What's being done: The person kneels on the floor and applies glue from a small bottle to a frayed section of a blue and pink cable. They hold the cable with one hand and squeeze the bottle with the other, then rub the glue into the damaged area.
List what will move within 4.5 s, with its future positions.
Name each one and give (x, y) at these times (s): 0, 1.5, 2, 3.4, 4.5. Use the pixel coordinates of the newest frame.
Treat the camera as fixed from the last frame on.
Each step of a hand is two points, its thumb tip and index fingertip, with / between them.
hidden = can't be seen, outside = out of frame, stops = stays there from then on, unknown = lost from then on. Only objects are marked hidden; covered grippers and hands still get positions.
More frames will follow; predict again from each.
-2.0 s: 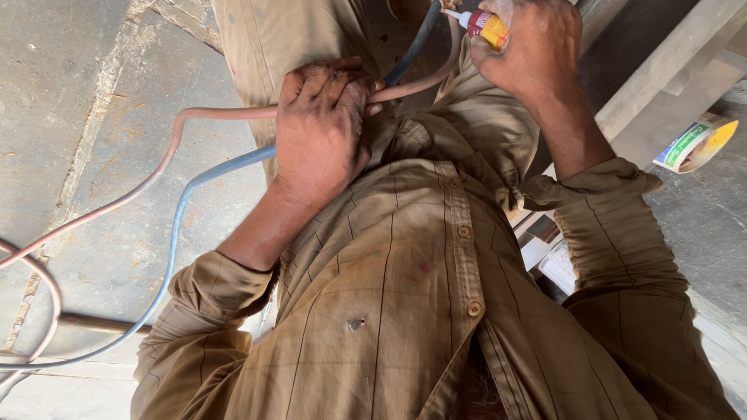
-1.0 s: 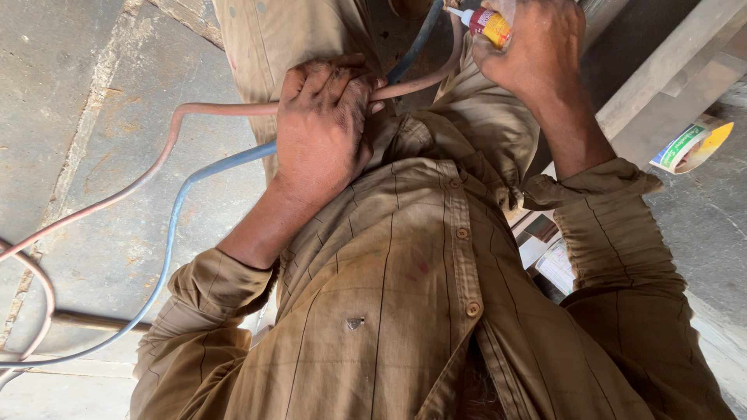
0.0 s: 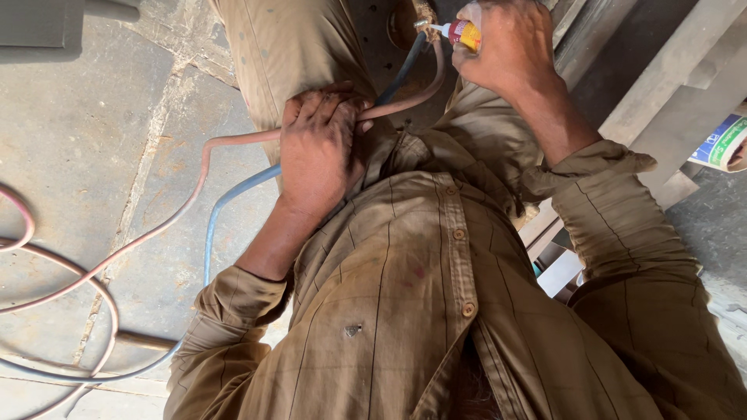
small yellow and red glue bottle: (465, 34) (472, 51) (517, 35) outside outside
gas torch with blue and pink hoses: (426, 22) (405, 24) (416, 13) outside outside
left hand: (362, 123)/(360, 103) outside outside outside outside
right hand: (464, 48)/(469, 21) (456, 54)/(463, 33) (506, 40)/(515, 12) outside outside

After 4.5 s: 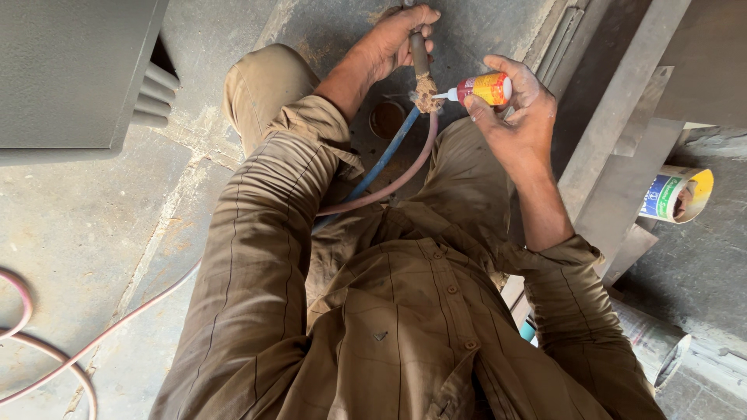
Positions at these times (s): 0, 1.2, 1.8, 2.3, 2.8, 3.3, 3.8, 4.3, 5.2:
small yellow and red glue bottle: (483, 90) (479, 93) (473, 94) (472, 91) (471, 88) (471, 84) stops
right hand: (468, 99)/(487, 61) (463, 103)/(481, 63) (458, 103)/(475, 65) (453, 103)/(471, 63) (453, 99)/(470, 58) (451, 95)/(469, 55) (452, 91)/(471, 49) (449, 93)/(463, 53) (453, 93)/(465, 51)

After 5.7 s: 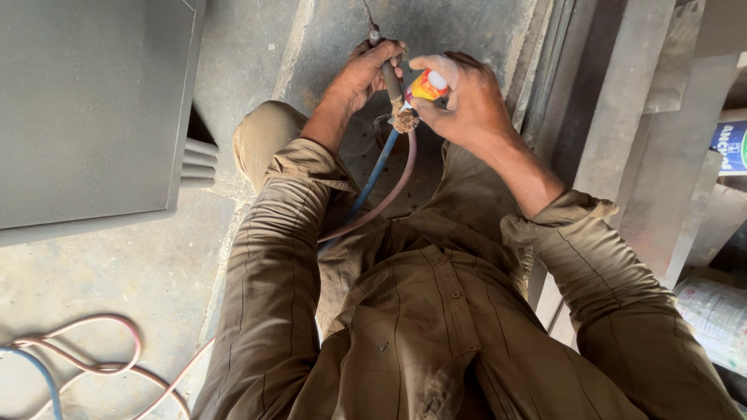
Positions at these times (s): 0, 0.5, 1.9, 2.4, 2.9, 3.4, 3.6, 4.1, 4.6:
gas torch with blue and pink hoses: (403, 117) (402, 117) (398, 115) stops
left hand: (394, 44)/(401, 46) (396, 42)/(402, 46) (400, 40)/(390, 36) (388, 39)/(390, 39) (384, 35)/(389, 40) (386, 35)/(390, 37) (387, 36)/(391, 40) (389, 36)/(389, 35) (397, 35)/(386, 31)

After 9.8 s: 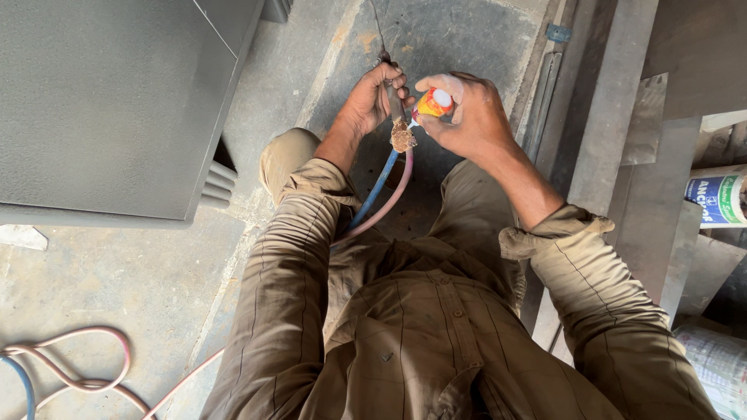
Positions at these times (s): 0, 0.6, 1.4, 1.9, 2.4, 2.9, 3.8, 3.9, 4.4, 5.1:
small yellow and red glue bottle: (433, 104) (435, 101) (431, 106) (434, 102) (435, 101) (433, 106) (428, 109) (427, 109) (422, 111) (416, 120)
left hand: (398, 68)/(395, 74) (398, 65)/(394, 70) (395, 64)/(393, 72) (396, 63)/(393, 70) (399, 64)/(397, 69) (414, 71)/(405, 67) (421, 72)/(411, 69) (422, 72)/(412, 70) (424, 74)/(416, 79) (424, 76)/(417, 81)
right hand: (422, 118)/(421, 85) (422, 116)/(422, 82) (418, 121)/(419, 90) (422, 118)/(421, 86) (422, 117)/(422, 86) (423, 120)/(420, 89) (417, 121)/(412, 95) (416, 120)/(412, 94) (413, 123)/(407, 97) (407, 130)/(400, 108)

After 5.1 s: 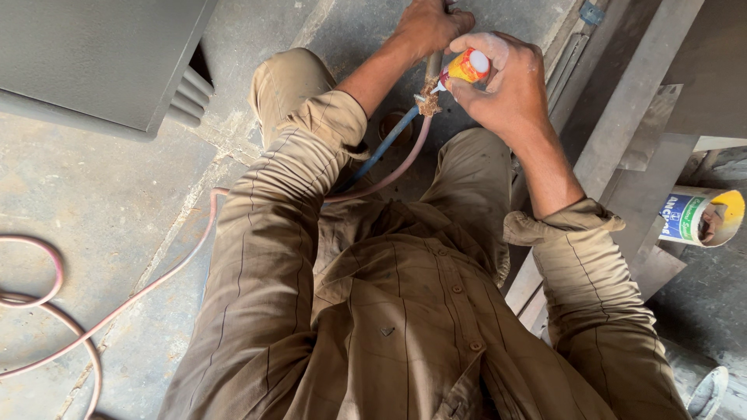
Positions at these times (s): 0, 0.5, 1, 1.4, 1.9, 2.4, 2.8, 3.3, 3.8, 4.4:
small yellow and red glue bottle: (467, 68) (461, 72) (458, 73) (454, 76) (448, 80) (445, 85) (444, 85) (442, 87) (449, 94) (462, 94)
left hand: (470, 19)/(459, 24) (463, 21)/(453, 29) (463, 19)/(460, 31) (462, 26)/(464, 35) (458, 27)/(461, 36) (455, 29)/(459, 36) (451, 32)/(449, 40) (448, 35)/(445, 45) (442, 37)/(440, 49) (438, 38)/(434, 55)
right hand: (452, 78)/(454, 48) (445, 83)/(446, 52) (443, 85)/(444, 54) (439, 87)/(440, 56) (436, 91)/(435, 61) (435, 96)/(431, 66) (430, 94)/(431, 66) (430, 98)/(429, 69) (436, 103)/(438, 79) (452, 105)/(451, 76)

